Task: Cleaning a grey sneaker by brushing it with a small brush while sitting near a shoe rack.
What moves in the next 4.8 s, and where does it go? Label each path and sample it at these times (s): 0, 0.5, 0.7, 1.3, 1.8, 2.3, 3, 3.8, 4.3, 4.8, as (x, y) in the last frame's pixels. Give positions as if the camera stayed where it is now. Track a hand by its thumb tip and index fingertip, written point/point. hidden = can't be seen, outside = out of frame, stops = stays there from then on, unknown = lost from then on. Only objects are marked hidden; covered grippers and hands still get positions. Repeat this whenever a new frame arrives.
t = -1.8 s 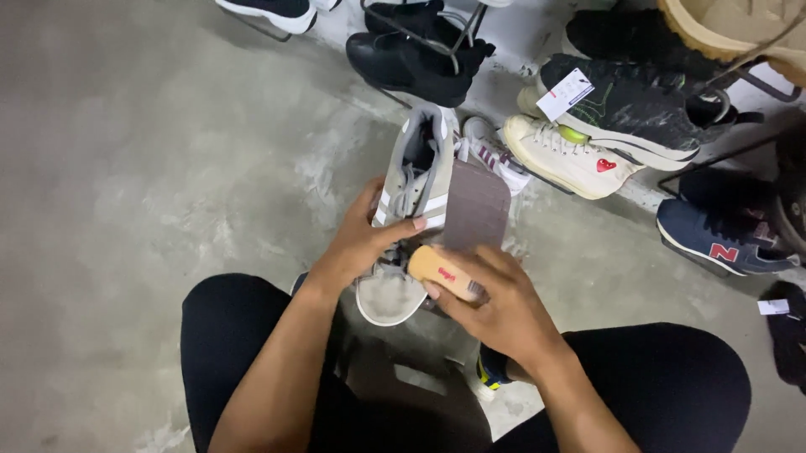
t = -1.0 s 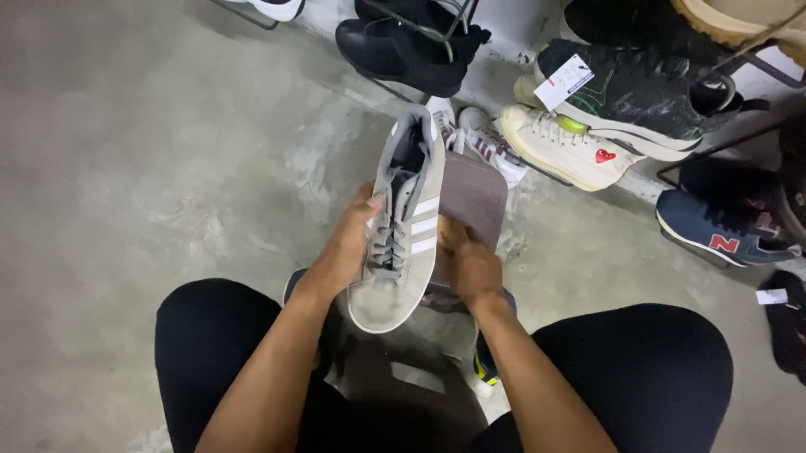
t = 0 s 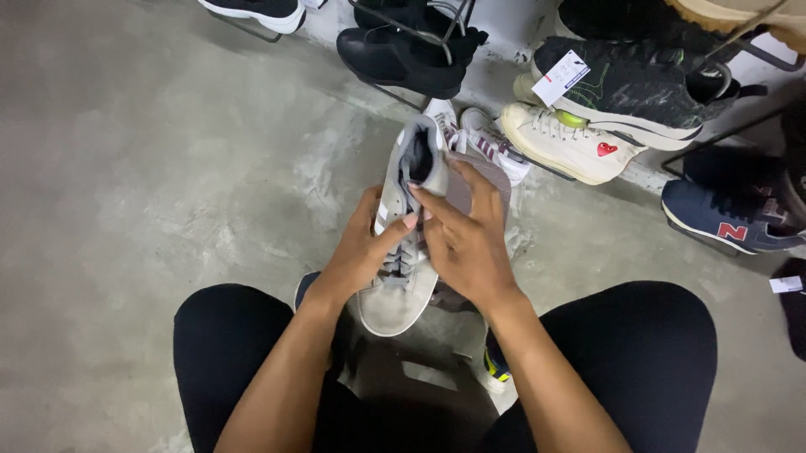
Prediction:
grey sneaker with white stripes: (403, 226) (406, 241) (407, 242) (414, 241) (411, 239) (380, 223) (343, 246) (362, 202) (382, 126) (392, 106)
small wooden shoe brush: hidden hidden hidden (459, 263) (459, 263) (439, 231) (401, 307) (456, 232) (434, 166) (466, 92)
left hand: (419, 209)/(402, 181) (423, 227)/(398, 186) (422, 232)/(398, 190) (431, 225)/(412, 188) (414, 230)/(413, 189) (398, 211)/(380, 179) (335, 235)/(325, 186) (357, 181)/(354, 147) (387, 108)/(367, 87) (401, 91)/(369, 70)
right hand: (434, 214)/(411, 188) (424, 234)/(418, 207) (435, 234)/(422, 206) (449, 233)/(445, 206) (423, 222)/(475, 156) (446, 238)/(459, 201) (421, 296)/(406, 251) (459, 232)/(454, 184) (433, 217)/(426, 168) (455, 153)/(462, 110)

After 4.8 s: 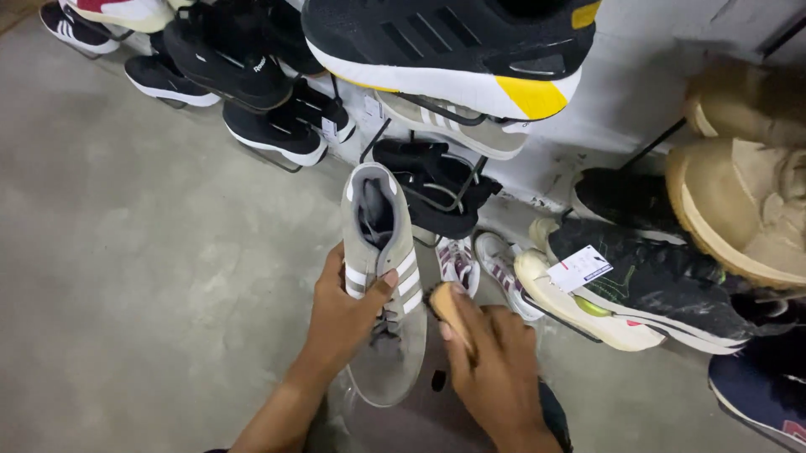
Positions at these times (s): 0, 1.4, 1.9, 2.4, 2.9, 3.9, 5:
grey sneaker with white stripes: (383, 283) (381, 285) (380, 286) (379, 284) (378, 282) (379, 275) (365, 283)
small wooden shoe brush: (453, 317) (442, 319) (435, 321) (436, 324) (442, 313) (450, 316) (417, 340)
left hand: (392, 275)/(364, 240) (387, 273)/(366, 249) (387, 276)/(363, 244) (386, 272)/(364, 246) (387, 273)/(358, 242) (394, 266)/(351, 244) (401, 258)/(335, 240)
right hand: (448, 332)/(457, 291) (439, 340)/(446, 295) (428, 347)/(432, 305) (434, 354)/(438, 310) (435, 333)/(443, 293) (447, 327)/(453, 286) (417, 360)/(417, 322)

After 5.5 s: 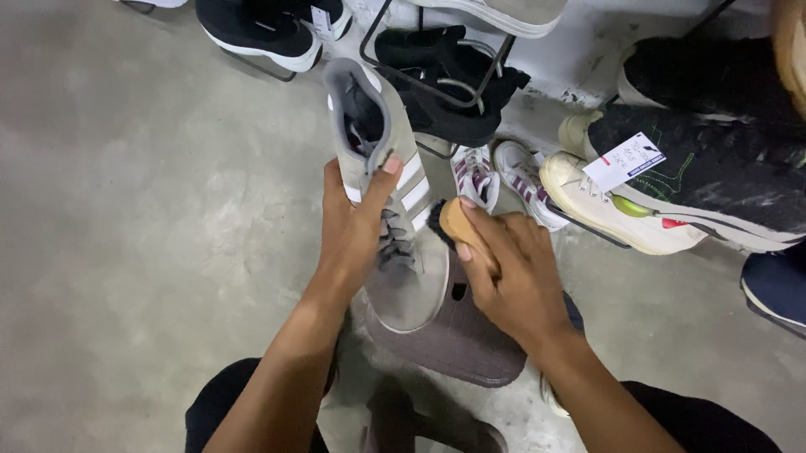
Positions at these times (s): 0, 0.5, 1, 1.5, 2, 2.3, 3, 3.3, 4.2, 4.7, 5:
grey sneaker with white stripes: (390, 198) (394, 200) (395, 206) (361, 184) (331, 172) (329, 167) (333, 159) (333, 160) (326, 161) (332, 171) (325, 167)
small wooden shoe brush: (466, 235) (460, 279) (459, 302) (477, 241) (449, 241) (434, 248) (420, 261) (417, 259) (438, 234) (442, 245) (446, 226)
left hand: (406, 151)/(359, 147) (374, 154)/(344, 163) (381, 144)/(350, 160) (366, 149)/(303, 157) (362, 146)/(274, 158) (362, 147)/(265, 151) (358, 139)/(261, 153) (358, 143)/(265, 153) (363, 142)/(266, 171) (363, 153)/(275, 189) (363, 147)/(273, 181)
right hand: (466, 247)/(467, 205) (466, 309)/(467, 264) (458, 328)/(465, 280) (471, 252)/(482, 205) (444, 250)/(452, 209) (435, 256)/(433, 221) (428, 263)/(420, 230) (418, 274)/(417, 239) (439, 253)/(443, 226) (438, 262)/(444, 225) (436, 239)/(444, 205)

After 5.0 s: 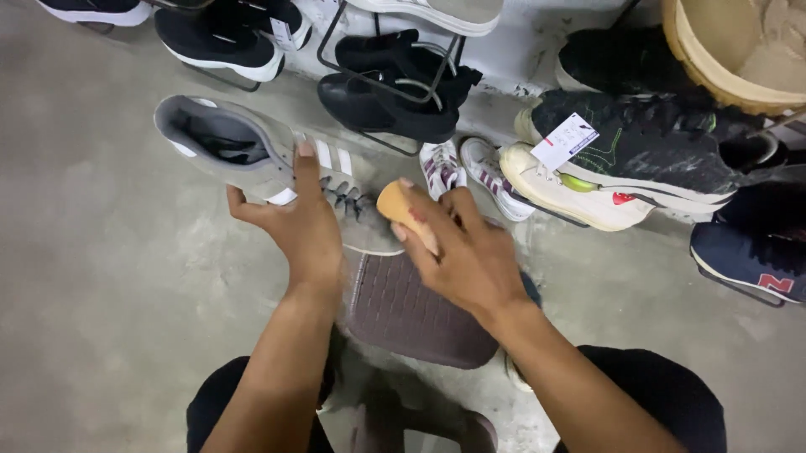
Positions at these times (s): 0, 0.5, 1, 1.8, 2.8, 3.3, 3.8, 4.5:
grey sneaker with white stripes: (287, 170) (290, 160) (286, 167) (294, 168) (337, 164) (339, 168) (351, 178) (357, 179)
small wooden shoe brush: (408, 216) (387, 248) (404, 212) (412, 216) (420, 220) (410, 230) (438, 204) (436, 203)
left hand: (319, 146)/(238, 188) (317, 142)/(234, 185) (314, 144)/(233, 188) (321, 144)/(235, 176) (372, 168)/(260, 116) (366, 165)/(269, 130) (387, 161)/(295, 121) (377, 145)/(304, 124)
right hand: (400, 229)/(404, 196) (377, 262)/(374, 223) (402, 228)/(408, 197) (411, 235)/(412, 194) (417, 236)/(415, 192) (409, 249)/(408, 205) (432, 214)/(447, 172) (434, 199)/(443, 173)

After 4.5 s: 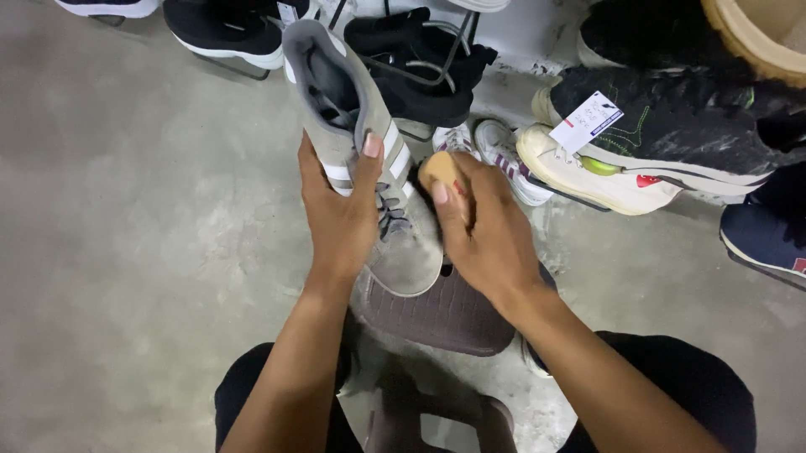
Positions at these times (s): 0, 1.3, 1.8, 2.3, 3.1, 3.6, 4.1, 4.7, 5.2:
grey sneaker with white stripes: (365, 164) (367, 165) (373, 164) (373, 172) (324, 335) (353, 348) (353, 356) (348, 355) (359, 341)
small wooden shoe brush: (447, 187) (424, 219) (447, 186) (442, 219) (425, 371) (406, 395) (433, 337) (400, 358) (412, 331)
left hand: (384, 127)/(311, 107) (384, 136)/(326, 99) (382, 128)/(324, 98) (416, 148)/(333, 113) (295, 314)/(303, 245) (340, 339)/(321, 260) (354, 324)/(301, 266) (346, 314)/(299, 261) (330, 299)/(302, 261)
right hand: (445, 183)/(454, 156) (409, 235)/(418, 196) (438, 191)/(450, 157) (423, 229)/(439, 186) (431, 384)/(432, 333) (392, 404)/(405, 368) (425, 344)/(443, 308) (389, 371)/(402, 345) (397, 342)/(407, 303)

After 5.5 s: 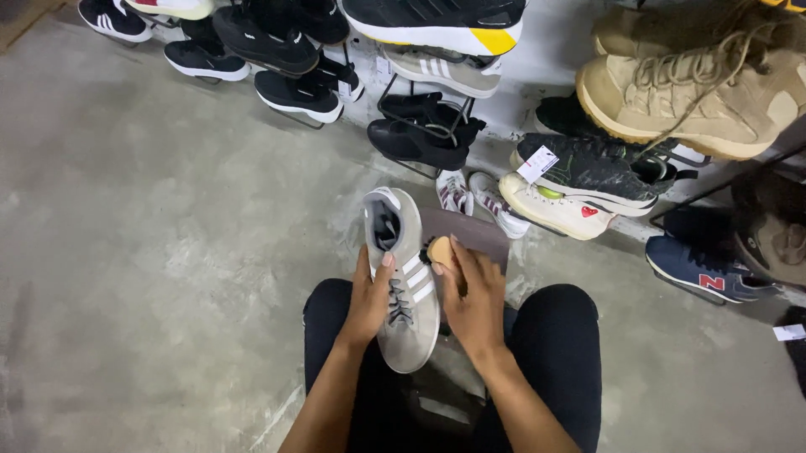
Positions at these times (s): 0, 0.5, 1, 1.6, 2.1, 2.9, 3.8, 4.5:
small wooden shoe brush: (445, 260) (413, 273) (430, 252) (417, 265) (434, 246) (418, 265) (427, 268) (430, 275)
left hand: (397, 239)/(367, 227) (385, 238)/(366, 224) (389, 252)/(379, 229) (370, 254)/(375, 233) (407, 257)/(367, 236) (404, 249)/(366, 228) (399, 254)/(371, 230) (399, 247)/(375, 228)
right hand: (443, 267)/(451, 239) (410, 284)/(419, 250) (424, 260)/(435, 228) (415, 275)/(421, 244) (433, 253)/(441, 222) (417, 279)/(421, 248) (427, 278)/(431, 254) (427, 284)/(431, 260)

